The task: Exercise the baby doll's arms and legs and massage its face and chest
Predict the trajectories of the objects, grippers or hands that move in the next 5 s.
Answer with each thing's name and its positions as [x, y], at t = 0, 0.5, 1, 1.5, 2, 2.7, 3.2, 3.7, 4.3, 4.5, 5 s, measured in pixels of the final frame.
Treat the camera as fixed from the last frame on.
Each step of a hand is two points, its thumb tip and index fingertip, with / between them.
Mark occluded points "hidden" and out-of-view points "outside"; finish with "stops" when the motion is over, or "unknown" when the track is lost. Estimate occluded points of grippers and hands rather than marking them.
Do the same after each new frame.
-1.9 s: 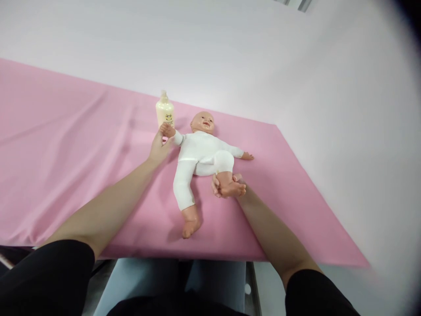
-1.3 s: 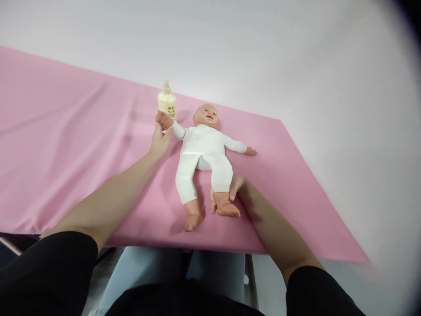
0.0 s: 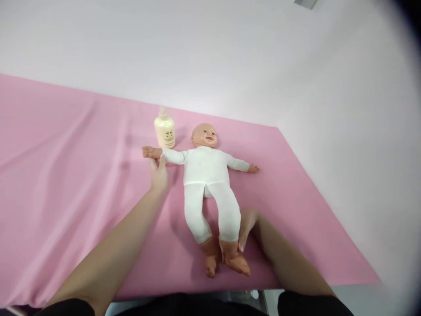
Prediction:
left hand: [163, 154]/[158, 148] [193, 170]/[198, 162] [178, 158]/[172, 148] [178, 159]/[174, 148] [193, 171]/[199, 163] [169, 152]/[162, 147] [191, 172]/[198, 164] [168, 153]/[161, 146] [192, 171]/[193, 160] [194, 173]/[198, 163] [171, 154]/[165, 146]
right hand: [255, 254]/[227, 254] [260, 199]/[242, 209] [246, 221]/[227, 231] [249, 231]/[231, 244] [236, 182]/[226, 192] [252, 242]/[229, 246] [231, 177]/[225, 188] [247, 236]/[230, 244] [243, 190]/[230, 204] [233, 176]/[226, 190] [236, 233]/[225, 236]

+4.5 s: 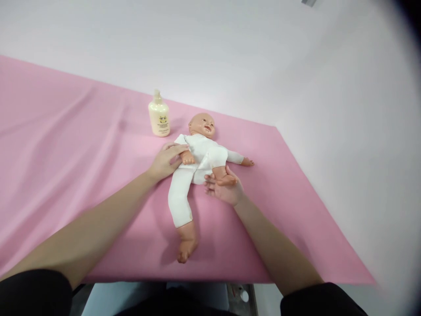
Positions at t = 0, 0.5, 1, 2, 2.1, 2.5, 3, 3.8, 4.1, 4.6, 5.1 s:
left hand: [184, 159]/[189, 150] [163, 138]/[157, 131] [175, 146]/[171, 136] [153, 136]/[150, 133] [157, 136]/[152, 131] [185, 159]/[191, 151] [156, 136]/[152, 132] [185, 160]/[190, 152] [176, 150]/[174, 139] [160, 139]/[154, 132] [185, 161]/[192, 156]
right hand: [224, 164]/[216, 177] [222, 218]/[212, 222] [243, 201]/[221, 205] [220, 227]/[209, 228] [224, 224]/[210, 228] [225, 164]/[218, 177] [228, 225]/[213, 224] [224, 166]/[214, 170] [225, 177]/[209, 180] [229, 210]/[204, 209] [223, 166]/[216, 170]

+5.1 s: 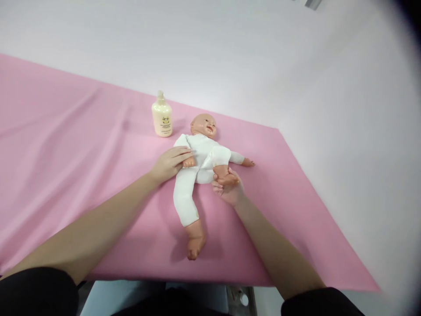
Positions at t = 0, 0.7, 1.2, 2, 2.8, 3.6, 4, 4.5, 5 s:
left hand: [188, 161]/[195, 157] [167, 142]/[162, 134] [186, 159]/[193, 155] [171, 144]/[168, 137] [168, 141]/[163, 135] [185, 157]/[189, 150] [176, 148]/[173, 138] [166, 139]/[160, 135] [187, 159]/[192, 154]
right hand: [226, 166]/[218, 171] [225, 213]/[203, 210] [221, 169]/[215, 175] [226, 198]/[208, 197] [225, 204]/[210, 208] [225, 174]/[213, 179] [229, 199]/[211, 204] [221, 216]/[208, 214] [224, 170]/[214, 176]

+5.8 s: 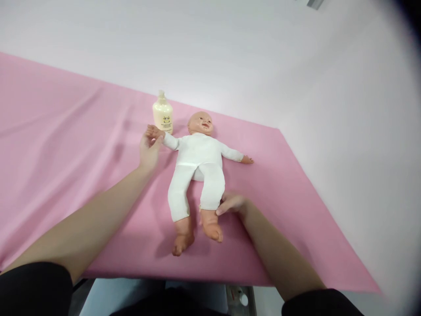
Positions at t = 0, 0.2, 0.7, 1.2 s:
left hand: [163, 136]/[158, 133] [177, 149]/[177, 139] [185, 157]/[190, 151] [148, 135]/[142, 130]
right hand: [219, 215]/[203, 213] [230, 193]/[210, 198] [223, 169]/[212, 176] [216, 218]/[204, 215]

